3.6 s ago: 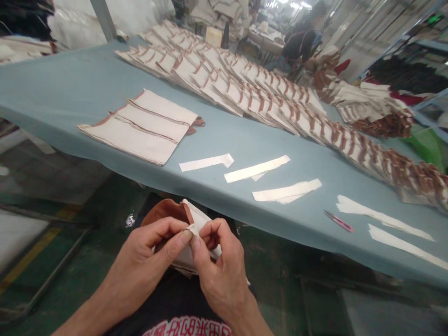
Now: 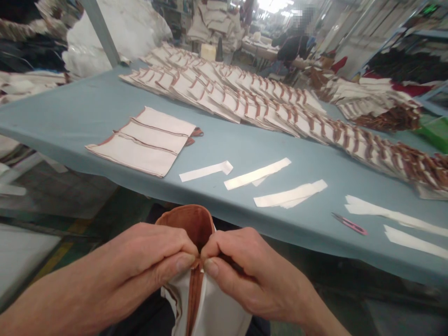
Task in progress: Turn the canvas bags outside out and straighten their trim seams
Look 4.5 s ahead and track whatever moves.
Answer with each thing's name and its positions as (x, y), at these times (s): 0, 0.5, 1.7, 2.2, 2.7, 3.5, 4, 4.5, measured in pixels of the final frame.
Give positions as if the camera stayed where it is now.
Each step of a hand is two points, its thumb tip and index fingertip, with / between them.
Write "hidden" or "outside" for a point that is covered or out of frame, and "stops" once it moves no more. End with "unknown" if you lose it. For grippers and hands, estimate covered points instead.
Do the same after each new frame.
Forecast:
cream canvas bag with brown lining: (199, 278) (196, 276) (188, 283) (185, 287) (200, 275) (211, 261) (208, 265) (204, 267)
left hand: (187, 256)/(177, 270) (191, 255)/(183, 283) unknown
right hand: (204, 261)/(214, 284) (204, 254)/(212, 277) (214, 249)/(223, 272) (221, 263)/(229, 269) (226, 260)/(245, 264) (220, 255)/(227, 257) (196, 268)/(222, 256) (209, 252)/(219, 262)

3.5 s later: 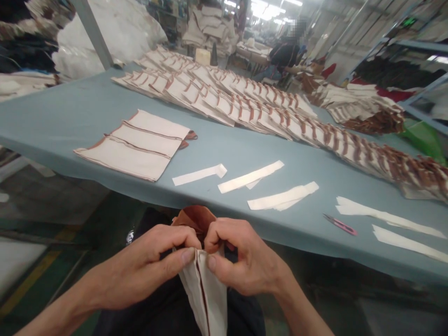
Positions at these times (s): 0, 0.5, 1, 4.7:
cream canvas bag with brown lining: (201, 269) (198, 273) (194, 275) (191, 275)
left hand: (195, 248)/(188, 272) (200, 245)/(186, 273) (192, 252)/(184, 283) unknown
right hand: (211, 261)/(218, 264) (184, 277)/(213, 263) (199, 259)/(210, 269) (189, 242)/(216, 262)

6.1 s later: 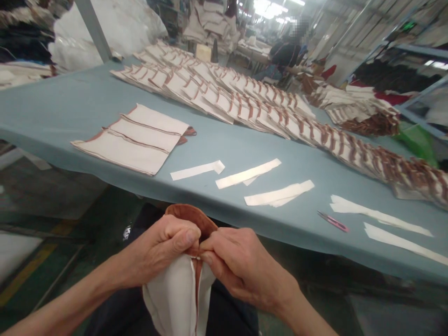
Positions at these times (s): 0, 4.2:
cream canvas bag with brown lining: (183, 275) (156, 272)
white strip: (197, 170) (184, 233)
left hand: (205, 228)/(175, 257) (145, 255)/(140, 278)
right hand: (201, 251)/(199, 264) (180, 221)/(187, 232)

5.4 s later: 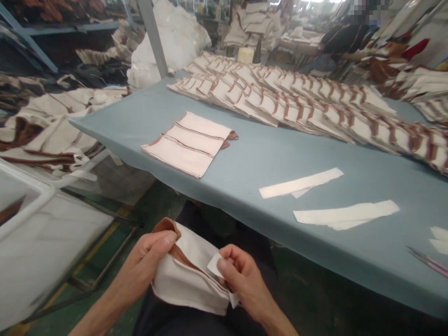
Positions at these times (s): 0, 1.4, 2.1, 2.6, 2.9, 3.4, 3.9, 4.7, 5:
cream canvas bag with brown lining: (188, 271) (212, 286) (212, 295) (213, 290) (222, 281) (225, 275) (211, 253) (214, 264) (216, 263)
white strip: (220, 271) (216, 225) (212, 229) (220, 221) (226, 221) (265, 250) (236, 259) (237, 268) (237, 266)
left hand: (176, 231)/(174, 264) (202, 249)/(198, 266) (204, 251)/(183, 273) (206, 247)/(194, 266) (216, 257)/(202, 283) (221, 248)/(225, 277) (222, 246)/(223, 275) (222, 250)/(211, 286) (223, 249)/(212, 284)
right hand: (215, 258)/(217, 266) (206, 218)/(211, 227) (203, 222)/(206, 229) (213, 217)/(216, 224) (219, 216)/(223, 224) (253, 238)/(256, 254) (229, 249)/(233, 265) (228, 258)/(235, 272) (229, 257)/(236, 271)

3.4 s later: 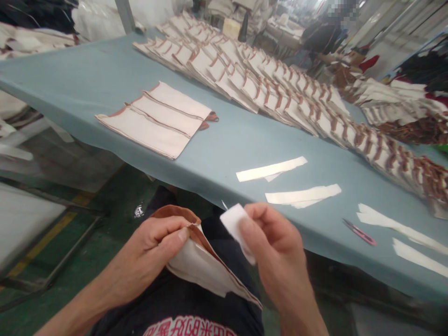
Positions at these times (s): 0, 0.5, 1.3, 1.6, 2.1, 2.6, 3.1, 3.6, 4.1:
cream canvas bag with brown lining: (196, 255) (182, 236) (184, 245) (186, 245) (187, 242) (184, 239) (184, 250) stops
white strip: (237, 227) (208, 239) (208, 247) (208, 245) (211, 241) (208, 242) (200, 256) (199, 262) (190, 259)
left hand: (193, 229)/(196, 257) (194, 227)/(194, 256) (194, 231)/(180, 268) (194, 230)/(181, 265) (197, 236)/(196, 254) (193, 233)/(197, 253) (187, 243)/(202, 256) (186, 238)/(197, 254) (180, 236)/(185, 255)
right hand: (226, 216)/(228, 232) (201, 229)/(205, 245) (199, 239)/(206, 251) (201, 238)/(208, 250) (204, 233)/(209, 244) (198, 233)/(206, 244) (196, 235)/(205, 249) (199, 231)/(199, 249) (187, 238)/(198, 248)

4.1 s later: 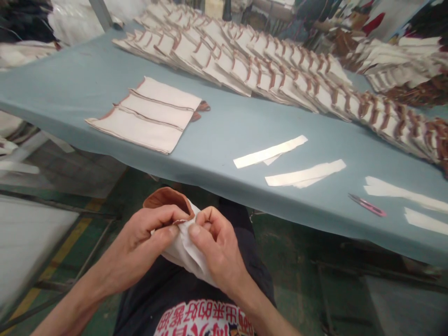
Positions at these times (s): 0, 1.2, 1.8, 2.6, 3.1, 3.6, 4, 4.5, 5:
cream canvas bag with brown lining: (181, 237) (183, 241) (186, 233) (186, 241) (187, 244) (190, 251) (190, 257) (193, 251) (194, 247)
white strip: (190, 245) (174, 271) (184, 259) (187, 258) (200, 245) (204, 248) (203, 252) (202, 262) (199, 259)
left hand: (178, 224)/(185, 242) (174, 223)/(172, 243) (184, 214)/(184, 234) (195, 217)/(178, 235) (198, 211)/(194, 232) (205, 212)/(197, 234) (207, 221)/(190, 236) (210, 231)/(196, 247) (207, 224)/(197, 245)
right hand: (183, 225)/(198, 235) (181, 223)/(169, 231) (195, 212)/(197, 226) (206, 209)/(203, 219) (204, 206)/(206, 214) (216, 211)/(215, 224) (216, 217)/(222, 227) (218, 211)/(212, 222) (213, 220)/(209, 224)

